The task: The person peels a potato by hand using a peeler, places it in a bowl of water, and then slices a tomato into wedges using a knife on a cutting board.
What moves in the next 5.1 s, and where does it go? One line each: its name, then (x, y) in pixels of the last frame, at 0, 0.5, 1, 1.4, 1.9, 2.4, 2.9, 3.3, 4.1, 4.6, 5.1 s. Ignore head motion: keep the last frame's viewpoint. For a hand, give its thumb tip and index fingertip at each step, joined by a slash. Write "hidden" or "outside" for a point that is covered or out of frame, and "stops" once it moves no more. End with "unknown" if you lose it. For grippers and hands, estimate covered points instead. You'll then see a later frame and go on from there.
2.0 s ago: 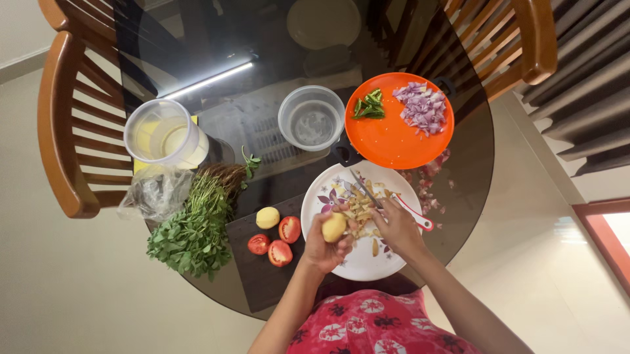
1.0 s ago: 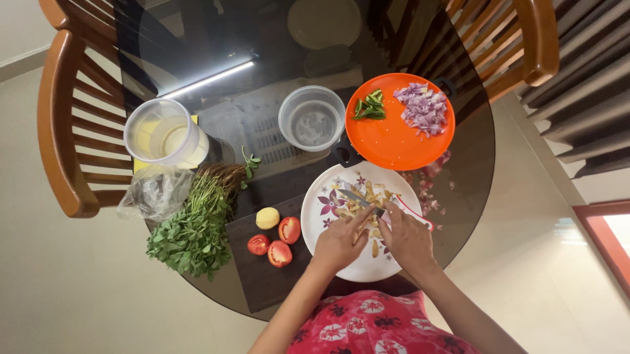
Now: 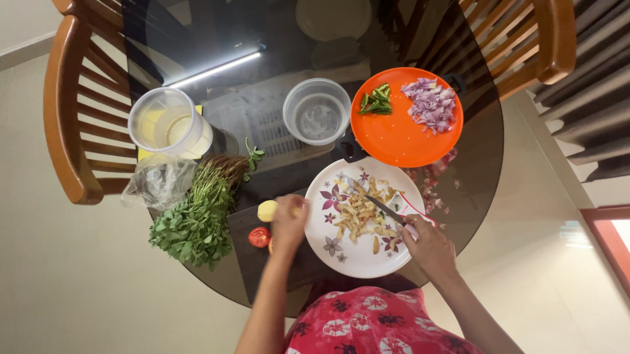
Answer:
small peeled potato: (294, 211) (275, 215) (256, 219) (241, 222) stops
peeled potato with dark spots: (268, 210) (268, 210) (268, 210) (270, 212) (335, 217) (344, 221) (343, 224) (350, 223) (350, 227) stops
knife with pale pink handle: (402, 221) (386, 229) (389, 230) (389, 229) (364, 229) (368, 232) (372, 229) (386, 230) (375, 230) (388, 236) (387, 231)
left hand: (307, 203)/(303, 201) (252, 212)/(248, 208) (250, 208)/(244, 201) (269, 227)/(274, 199) (344, 232)/(343, 201) (358, 240)/(352, 214) (364, 236)/(355, 217) (367, 236)/(355, 207) (370, 235)/(362, 223) (367, 244)/(347, 202) (360, 247)/(354, 199)
right hand: (401, 230)/(407, 221) (388, 239)/(393, 229) (391, 238)/(395, 226) (392, 238)/(395, 227) (366, 238)/(370, 229) (373, 244)/(375, 235) (377, 241)/(378, 231) (383, 236)/(389, 229) (381, 243)/(379, 229) (380, 234)/(385, 231) (382, 233)/(387, 221)

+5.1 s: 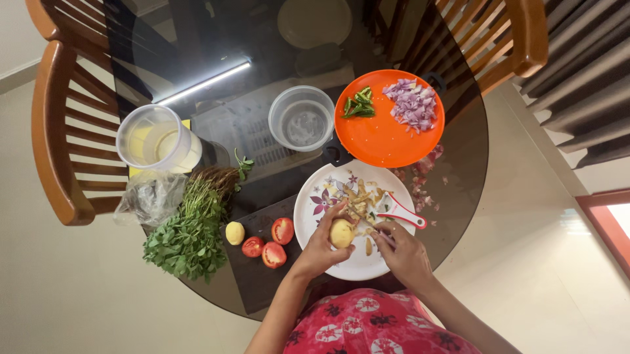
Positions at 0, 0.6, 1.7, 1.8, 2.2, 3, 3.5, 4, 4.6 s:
knife with pale pink handle: (379, 233) (376, 226) (358, 238) (360, 238) (375, 232) (363, 239) (385, 235) (404, 226) (401, 227)
left hand: (353, 251)/(345, 203) (347, 259)/(345, 210) (351, 241)/(345, 223) (350, 240)/(344, 225) (353, 241)/(344, 208) (356, 244)/(351, 220) (344, 247)/(344, 220) (338, 252)/(349, 230) (341, 262)/(354, 242)
right hand: (374, 236)/(379, 224) (376, 232)/(378, 223) (371, 252)/(360, 233) (371, 250)/(361, 231) (372, 236)/(373, 227) (372, 253)/(364, 236) (382, 243)/(379, 230) (404, 236)/(386, 226) (403, 237)/(389, 230)

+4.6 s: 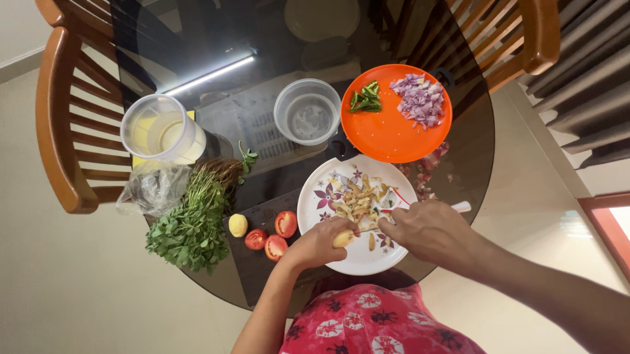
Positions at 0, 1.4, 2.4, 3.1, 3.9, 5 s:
peeled potato with dark spots: (343, 237) (338, 215) hidden (334, 217) (336, 223) (342, 229)
knife with pale pink handle: (404, 220) (396, 210) (396, 231) (379, 228) (398, 227) (403, 218)
left hand: (342, 254)/(356, 235) (346, 229)/(345, 198) (353, 223)/(346, 223) (317, 195)/(341, 200) (317, 197)/(346, 210) (338, 200)/(354, 226)
right hand: (405, 230)/(391, 223) (398, 218)/(395, 202) (396, 237)/(401, 228) (375, 233)/(380, 223) (388, 238)/(373, 215) (379, 231)/(367, 222)

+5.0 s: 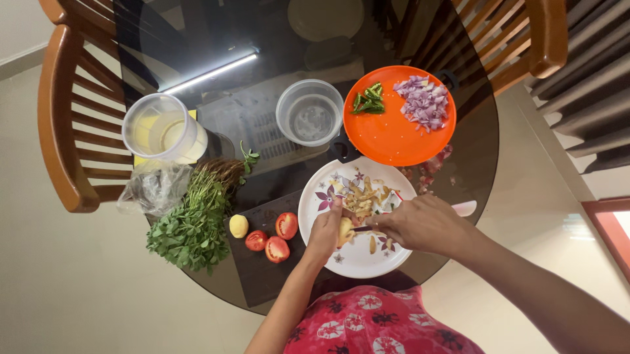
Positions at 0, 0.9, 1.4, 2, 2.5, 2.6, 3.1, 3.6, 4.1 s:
peeled potato with dark spots: (344, 230) (336, 215) (338, 211) (327, 213) (343, 231) (344, 231) (332, 228) (334, 217) (333, 217)
knife with pale pink handle: (405, 219) (380, 238) (371, 254) (380, 236) (369, 222) (373, 214) (392, 206) (369, 231) (369, 231)
left hand: (339, 201)/(356, 226) (314, 199)/(340, 205) (321, 205)/(330, 202) (301, 195)/(326, 197) (328, 201)/(346, 217) (329, 203)/(348, 217) (314, 199)/(340, 213) (306, 200)/(336, 202) (325, 209)/(333, 201)
right hand: (381, 232)/(368, 223) (362, 230)/(355, 225) (355, 232)/(345, 237) (353, 233)/(365, 208) (354, 229)/(349, 215) (355, 218)/(352, 210) (374, 200)/(371, 194) (352, 229)/(352, 218) (363, 234)/(348, 211)

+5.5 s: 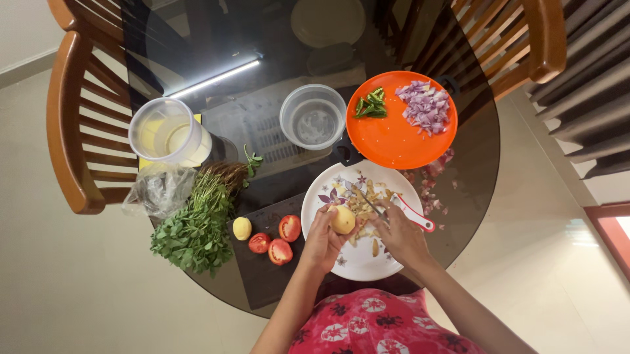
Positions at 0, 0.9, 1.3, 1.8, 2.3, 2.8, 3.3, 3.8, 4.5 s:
peeled potato with dark spots: (342, 219) (346, 225) (342, 224) (331, 212) (336, 210) (335, 207) (337, 209) (345, 220) (343, 219)
knife with pale pink handle: (384, 218) (403, 218) (406, 214) (380, 233) (375, 232) (364, 231) (378, 226) (385, 213) (407, 232)
left hand: (330, 210)/(337, 203) (346, 212)/(348, 211) (345, 213)/(346, 213) (329, 202)/(329, 198) (321, 204)/(324, 198) (323, 203)/(322, 199) (319, 204)/(326, 201) (326, 209)/(338, 197) (356, 229)/(346, 198)
right hand: (374, 218)/(382, 204) (384, 235)/(366, 224) (382, 229)/(357, 224) (362, 227)/(352, 219) (351, 229)/(361, 212) (344, 230)/(351, 217) (357, 223)/(363, 206) (363, 212)/(371, 201) (381, 236)/(371, 220)

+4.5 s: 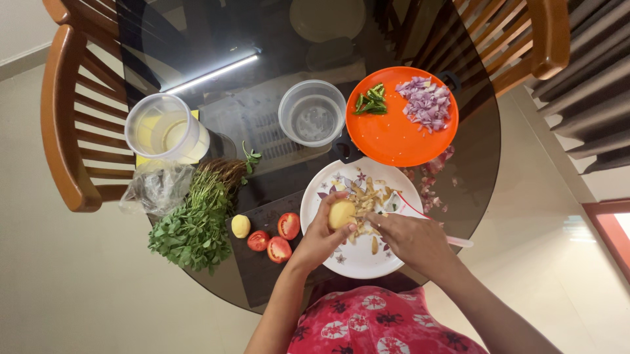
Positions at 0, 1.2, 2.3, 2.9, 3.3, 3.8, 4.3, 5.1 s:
knife with pale pink handle: (407, 229) (386, 242) (383, 220) (385, 214) (382, 229) (389, 228) (383, 224) (379, 222)
left hand: (355, 226)/(345, 194) (350, 220)/(338, 191) (359, 232)/(347, 193) (355, 238)/(342, 203) (355, 230)/(345, 199) (357, 232)/(347, 208) (346, 231)/(342, 203) (324, 206)/(336, 197)
right hand: (380, 233)/(370, 217) (367, 220)/(357, 229) (359, 221)/(360, 209) (371, 211)/(372, 199) (363, 229)/(360, 210) (377, 232)/(357, 206) (367, 220)/(364, 204) (365, 218)/(367, 204)

